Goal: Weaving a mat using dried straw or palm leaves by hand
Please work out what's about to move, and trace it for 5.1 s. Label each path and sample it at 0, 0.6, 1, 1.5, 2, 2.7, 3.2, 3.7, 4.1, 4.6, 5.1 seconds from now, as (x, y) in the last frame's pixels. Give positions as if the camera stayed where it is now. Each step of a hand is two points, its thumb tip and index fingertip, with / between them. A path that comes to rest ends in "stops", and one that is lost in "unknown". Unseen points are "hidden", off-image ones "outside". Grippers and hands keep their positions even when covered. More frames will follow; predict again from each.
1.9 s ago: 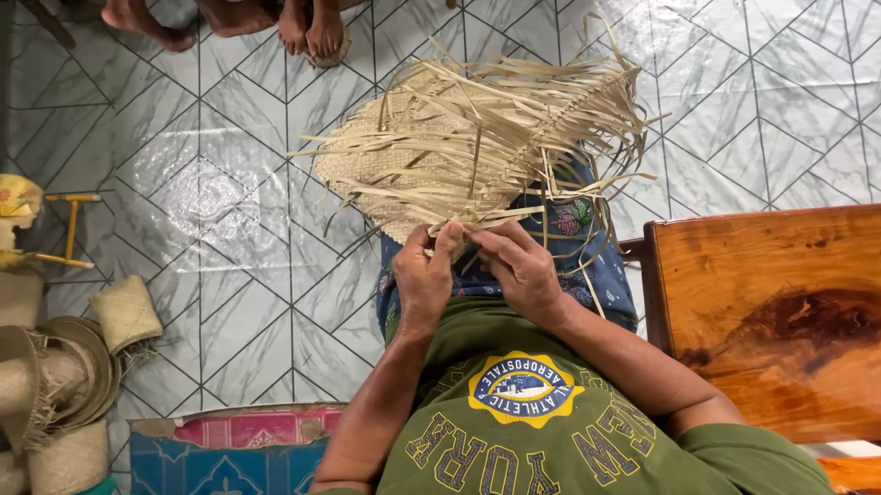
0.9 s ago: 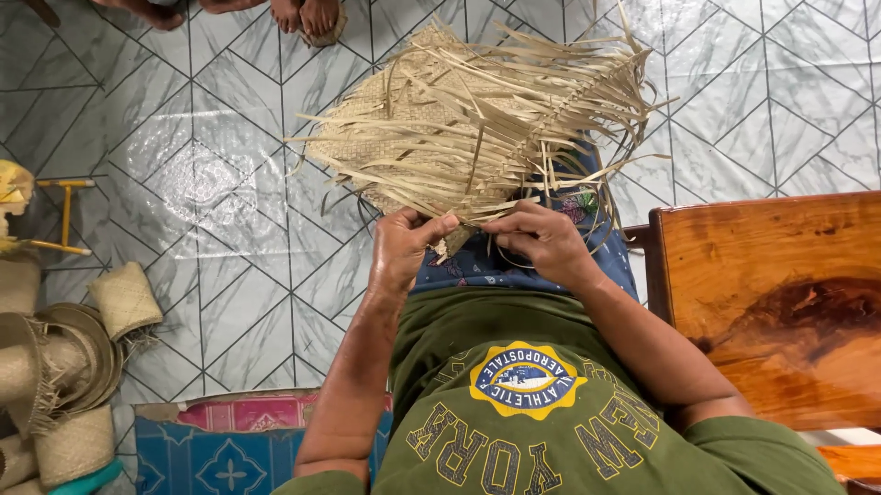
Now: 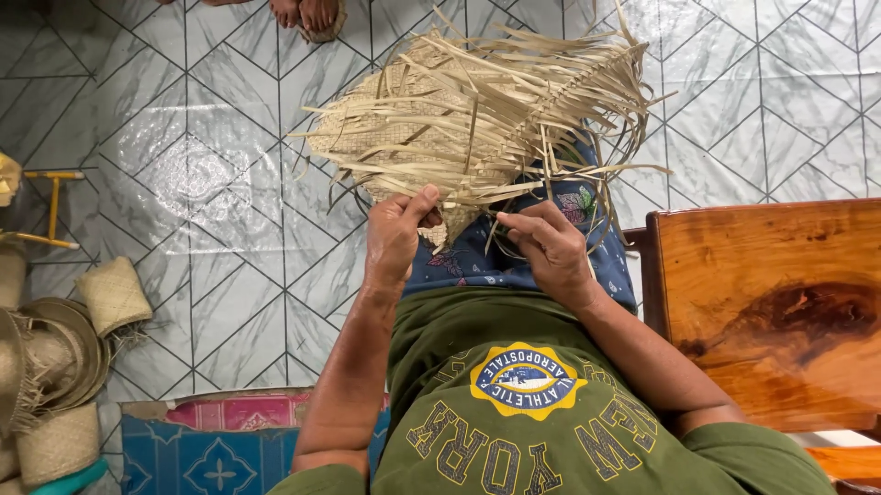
thin blue-handled weaving tool: hidden hidden hidden (505, 196) (509, 201) (530, 196) hidden hidden hidden hidden (664, 287)
left hand: (436, 185)/(437, 219) (457, 214)/(445, 215) (440, 202)/(448, 211) (435, 204)/(447, 201) (450, 204)/(447, 203) (434, 203)/(431, 199) (450, 203)/(449, 205) (454, 187)/(454, 201) (463, 188)/(458, 197) (445, 180)/(451, 197) (587, 287)/(593, 257)
right hand: (509, 231)/(499, 216) (505, 231)/(495, 216) (497, 231)/(499, 211) (480, 202)/(481, 206) (480, 202)/(481, 206) (503, 194)/(501, 201) (486, 231)/(504, 231) (505, 207)/(494, 202) (498, 213)/(500, 214) (584, 275)/(581, 284) (614, 288)/(598, 295)

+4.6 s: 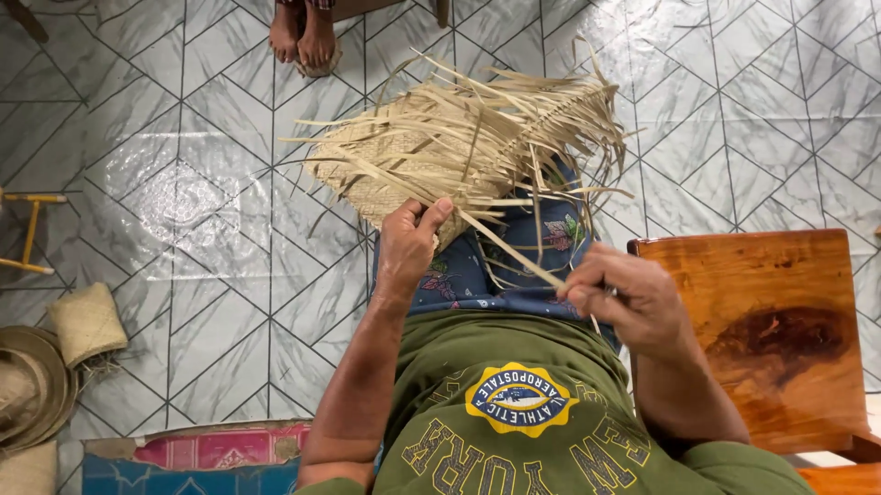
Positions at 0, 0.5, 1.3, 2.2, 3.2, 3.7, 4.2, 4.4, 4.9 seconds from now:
partly woven straw mat: (452, 151) (451, 163) (451, 139) (460, 170) (455, 160) stops
thin blue-handled weaving tool: hidden (641, 303) (575, 234) hidden hidden (609, 251) (614, 260) (617, 268) hidden
left hand: (440, 205)/(445, 221) (573, 302)/(578, 274) (497, 197)/(464, 179) (460, 222)/(467, 233) (459, 224)/(450, 231) (461, 210)/(458, 215) (474, 217)/(466, 216) (484, 220)/(474, 220) (470, 212)/(464, 228)
right hand: (569, 292)/(566, 302) (597, 304)/(582, 311) (520, 249)/(519, 249) (516, 224)/(486, 150) (472, 196)/(490, 175) (516, 239)/(493, 228) (518, 242)/(497, 233) (519, 241)/(500, 237) (506, 232)/(491, 229)

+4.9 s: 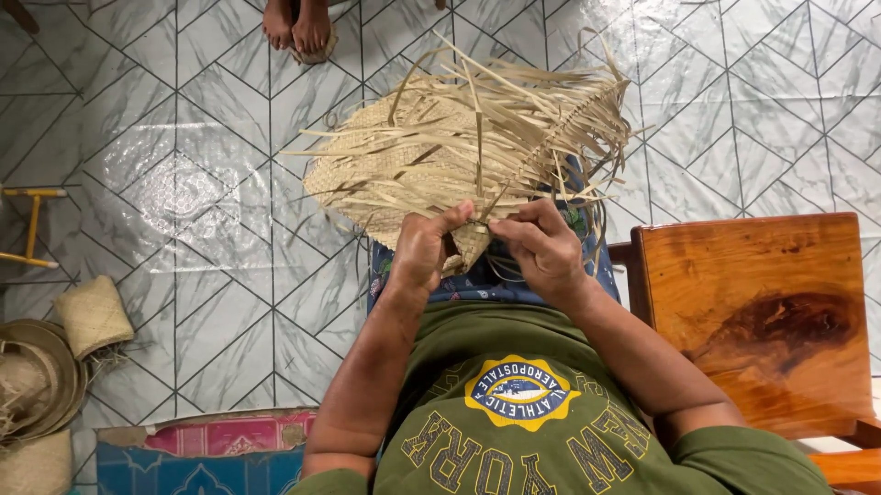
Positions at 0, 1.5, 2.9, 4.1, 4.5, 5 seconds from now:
left hand: (470, 207)/(465, 224) (302, 324)/(266, 307) (444, 238)/(439, 243) (447, 237)/(442, 252) (454, 235)/(448, 250) (461, 226)/(436, 224)
right hand: (507, 227)/(491, 225) (495, 235)/(487, 225) (488, 231)/(482, 225) stops

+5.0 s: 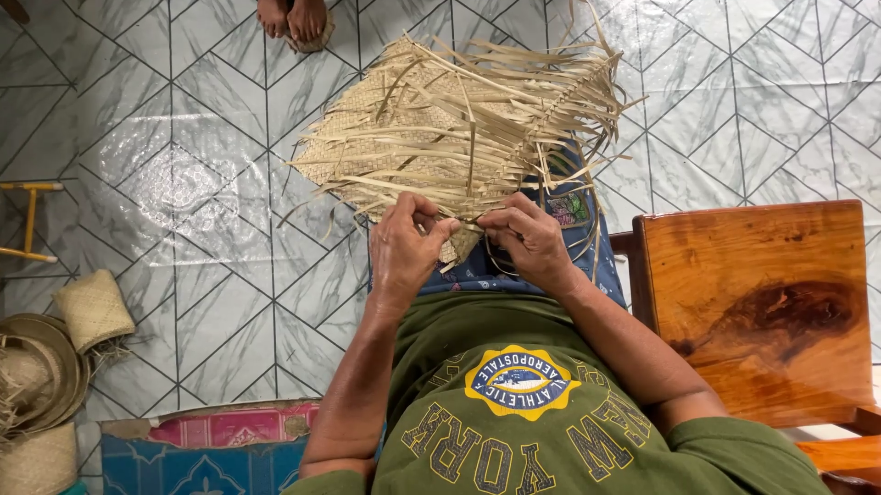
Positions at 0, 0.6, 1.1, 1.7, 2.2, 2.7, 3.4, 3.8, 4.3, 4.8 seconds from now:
partly woven straw mat: (447, 133) (449, 138) (449, 135) (449, 133) (436, 136) (439, 136) (449, 153) (440, 153) stops
thin blue-handled weaving tool: hidden hidden hidden hidden (659, 268) (706, 288) hidden hidden hidden hidden
left hand: (459, 220)/(434, 217) (472, 242)/(448, 209) (463, 217)/(457, 210) (457, 216)/(453, 221) (420, 208)/(414, 208) (436, 207)/(429, 211) (446, 240)/(453, 236) (398, 194)/(415, 226) (429, 216)/(423, 209) (429, 210)/(436, 209)
right hand: (486, 227)/(479, 223) (491, 216)/(484, 210) (489, 219)/(479, 216) (498, 223)/(488, 223) (596, 222)/(590, 218) (639, 243)/(636, 237) (533, 255)/(530, 244) (465, 232)/(472, 230) (468, 234)/(481, 232) (450, 257)/(459, 230)

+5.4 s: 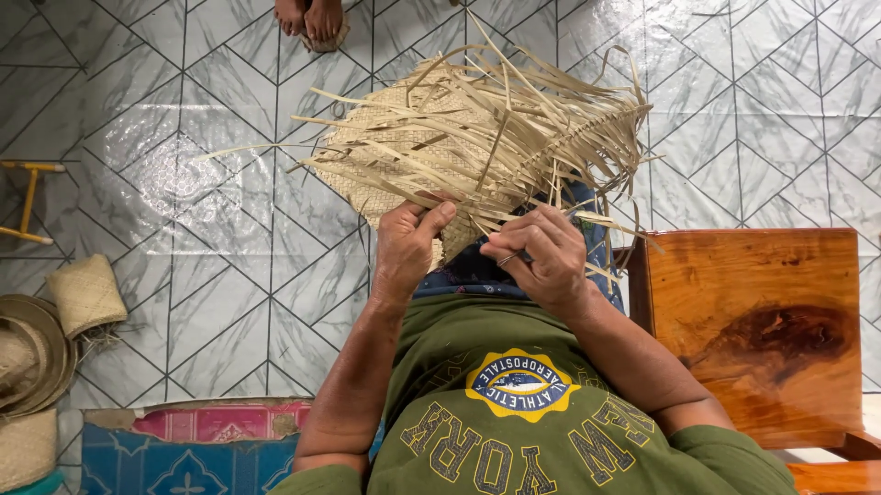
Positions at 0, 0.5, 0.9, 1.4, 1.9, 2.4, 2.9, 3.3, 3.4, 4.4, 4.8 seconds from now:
left hand: (450, 209)/(453, 212) (446, 215)/(447, 194) (447, 216)/(446, 194) (445, 216)/(446, 195) (442, 224)/(442, 217) (465, 237)/(459, 215) (455, 231)/(451, 205) (448, 224)/(444, 198) (446, 222)/(442, 198) (431, 204)/(431, 186) (432, 192)/(433, 213)
right hand: (484, 238)/(493, 238) (477, 187)/(481, 192) (489, 180)/(498, 181) (490, 173)/(498, 172) (475, 167)/(490, 171) (476, 149)/(496, 158) (473, 154)/(497, 154) (490, 152)/(501, 157) (488, 162)/(497, 155) (502, 260)/(507, 259) (508, 238)/(508, 227)

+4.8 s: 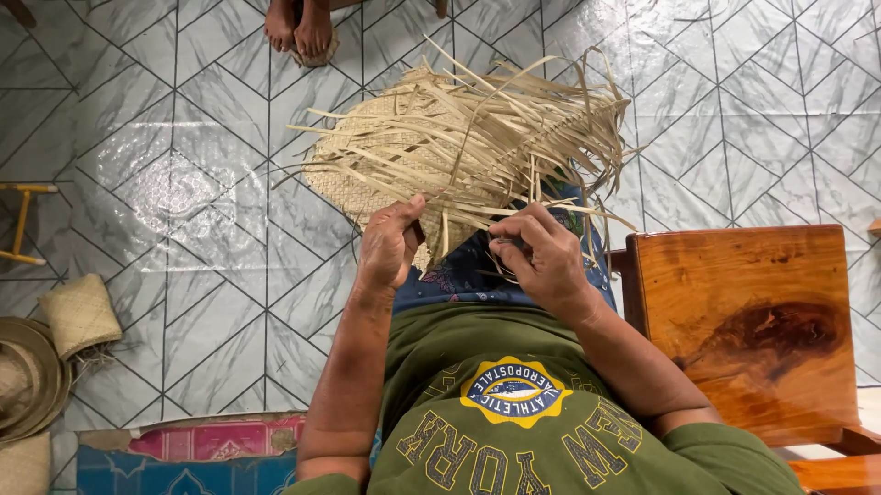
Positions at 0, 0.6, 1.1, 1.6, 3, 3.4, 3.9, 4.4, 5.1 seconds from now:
left hand: (418, 198)/(419, 220) (419, 197)/(432, 215) (422, 195)/(429, 224) (421, 194)/(424, 225) (457, 228)/(449, 222) (454, 219)/(448, 232) (458, 242)/(449, 222) (457, 237)/(435, 212) (452, 222)/(437, 218)
right hand: (493, 240)/(492, 230) (478, 225)/(479, 220) (467, 237)/(465, 222) (485, 232)/(487, 229) (484, 219)/(486, 224) (480, 219)/(486, 223) (467, 225)/(480, 215) (474, 229)/(484, 218) (470, 221)/(479, 217)

